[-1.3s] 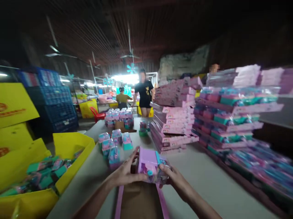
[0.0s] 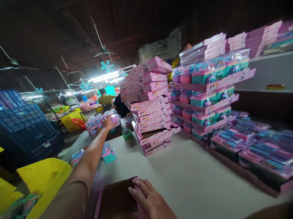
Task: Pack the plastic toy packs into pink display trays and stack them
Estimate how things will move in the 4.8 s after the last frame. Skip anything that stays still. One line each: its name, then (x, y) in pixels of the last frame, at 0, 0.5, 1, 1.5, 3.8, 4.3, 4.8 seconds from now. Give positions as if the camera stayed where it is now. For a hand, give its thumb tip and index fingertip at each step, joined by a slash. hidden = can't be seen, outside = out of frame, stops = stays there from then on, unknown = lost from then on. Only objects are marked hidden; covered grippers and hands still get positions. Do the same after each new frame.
stack of empty pink display trays: (150, 106) (150, 106) (150, 106) (150, 106) (149, 99) (131, 104) (127, 107)
left hand: (116, 124)/(111, 116) (115, 122)/(111, 115) (114, 121)/(112, 114) (115, 119)/(109, 112) (127, 136)/(128, 135) unknown
right hand: (131, 215)/(125, 189) (176, 151)/(172, 146) unknown

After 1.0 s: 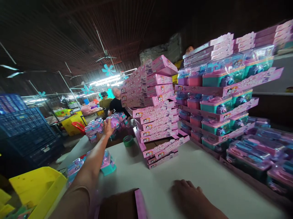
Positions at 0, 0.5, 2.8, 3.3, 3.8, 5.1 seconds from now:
purple toy pack with clear lid: (81, 199) (81, 199) (81, 199) (81, 199) (81, 199) (83, 191)
stack of empty pink display trays: (155, 113) (155, 113) (152, 103) (133, 109) (128, 113) (112, 134)
left hand: (114, 127)/(112, 120) (116, 124)/(109, 117) (128, 144)/(129, 142) unknown

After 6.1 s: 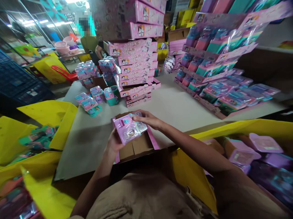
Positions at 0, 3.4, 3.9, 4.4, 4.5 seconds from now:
purple toy pack with clear lid: (130, 127) hidden (130, 117) stops
purple toy pack with clear lid: hidden (132, 121) (115, 116) stops
pink cardboard display tray: (136, 144) hidden (136, 135) stops
right hand: (132, 118)/(131, 115) (144, 120)/(133, 99) (120, 117)/(113, 105) (120, 120)/(112, 109) (120, 120)/(111, 110)

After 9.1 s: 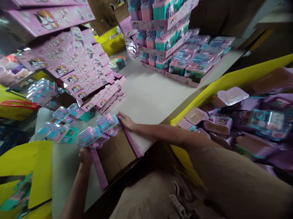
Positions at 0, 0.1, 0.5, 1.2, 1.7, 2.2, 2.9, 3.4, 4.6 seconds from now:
pink cardboard display tray: (114, 152) (114, 153) (115, 153) (109, 155) (108, 154) (104, 149) (104, 151) (102, 151) hidden
right hand: (119, 116)/(117, 112) (123, 116)/(119, 113) (126, 126)/(125, 129) (121, 123)/(120, 121) (120, 121)/(117, 121) (126, 125)/(127, 127) unknown

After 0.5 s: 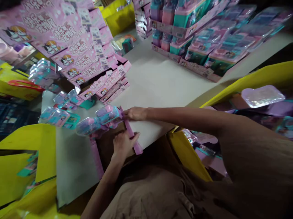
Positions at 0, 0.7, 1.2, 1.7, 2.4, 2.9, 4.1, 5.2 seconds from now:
pink cardboard display tray: (114, 146) (107, 147) (107, 147) (103, 140) (104, 142) (101, 142) hidden (96, 166)
left hand: (136, 134)/(129, 139) (128, 141)/(123, 141) (126, 139)/(120, 133) (118, 146)/(118, 134) (121, 143)/(122, 136) (119, 142)/(122, 137) (80, 159)/(78, 152) unknown
right hand: (127, 119)/(126, 122) (122, 116)/(121, 113) (121, 114)/(118, 113) (127, 118)/(128, 120) unknown

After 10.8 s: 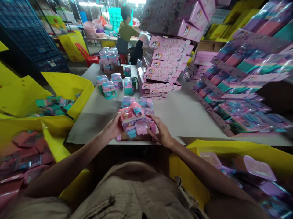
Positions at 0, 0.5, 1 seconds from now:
pink toy pack with clear lid: (134, 120) (135, 113) (128, 119)
left hand: (126, 111)/(129, 111) (122, 114)/(122, 114) (120, 126)/(123, 123)
right hand: (148, 129)/(151, 115) (136, 124)/(138, 105) (131, 123)/(129, 112)

